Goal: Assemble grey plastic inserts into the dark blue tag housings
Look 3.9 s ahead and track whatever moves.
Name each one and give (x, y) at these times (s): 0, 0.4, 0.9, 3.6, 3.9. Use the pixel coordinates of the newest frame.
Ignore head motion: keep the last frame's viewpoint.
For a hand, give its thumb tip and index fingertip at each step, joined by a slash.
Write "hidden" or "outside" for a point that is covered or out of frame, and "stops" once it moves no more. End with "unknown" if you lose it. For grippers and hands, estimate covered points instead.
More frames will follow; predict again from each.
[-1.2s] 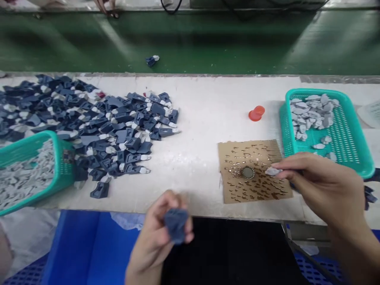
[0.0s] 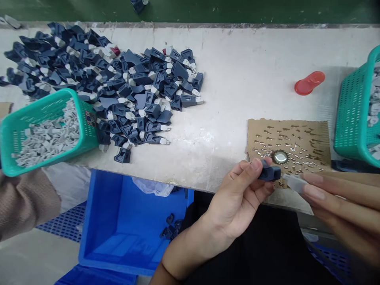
dark blue tag housing: (270, 172) (269, 178) (246, 32) outside outside
grey plastic insert: hidden hidden (255, 39) outside outside
dark blue tag housing: hidden hidden hidden (284, 187) (287, 197)
left hand: (261, 160)/(267, 166) (272, 162)/(252, 178) outside/(263, 3) (292, 203)/(284, 180) (291, 211)/(297, 189)

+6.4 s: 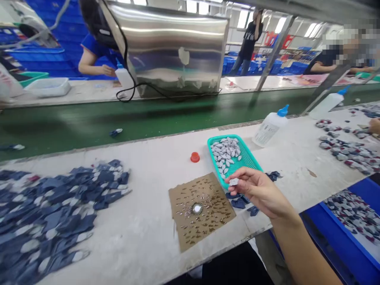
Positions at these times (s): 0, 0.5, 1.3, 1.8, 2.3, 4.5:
dark blue tag housing: hidden outside (166, 239) (164, 245) (164, 245) (41, 160)
grey plastic insert: (233, 182) (237, 190) (207, 207) (217, 223) (210, 227) (48, 155)
right hand: (235, 182)/(230, 180) (227, 196)/(224, 193) (205, 213)/(194, 219) (199, 238)/(181, 240) (198, 239)/(182, 240) (218, 200)/(219, 195)

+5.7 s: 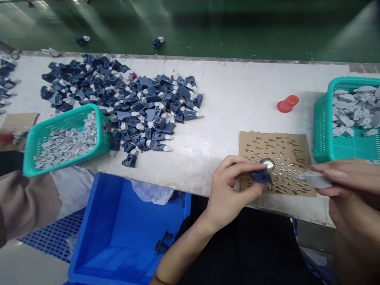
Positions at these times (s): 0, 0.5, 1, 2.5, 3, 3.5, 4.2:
dark blue tag housing: (261, 176) (258, 180) (254, 176) (255, 3) stops
grey plastic insert: hidden hidden (273, 178) outside stops
grey plastic insert: hidden hidden hidden outside outside outside (271, 168)
left hand: (267, 185)/(269, 168) (265, 186)/(277, 168) (258, 183)/(266, 171) unknown

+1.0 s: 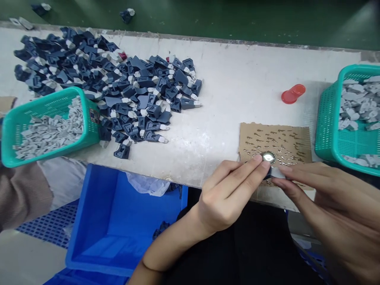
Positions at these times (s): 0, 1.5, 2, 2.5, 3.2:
dark blue tag housing: (266, 172) outside stops
grey plastic insert: (277, 173) outside stops
grey plastic insert: hidden outside outside outside (272, 161)
right hand: (279, 182)/(282, 175) outside outside outside/(368, 171) (286, 158)/(274, 161)

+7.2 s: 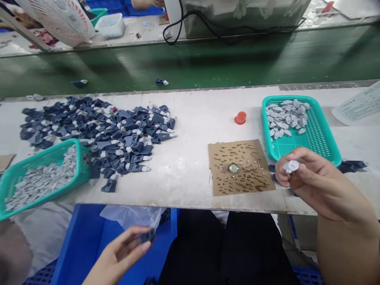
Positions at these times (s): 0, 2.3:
dark blue tag housing: (147, 236) (213, 190)
grey plastic insert: (291, 166) (221, 189)
left hand: (150, 234)/(147, 229) (220, 199)/(218, 187)
right hand: (290, 166)/(288, 164) (234, 199)/(217, 192)

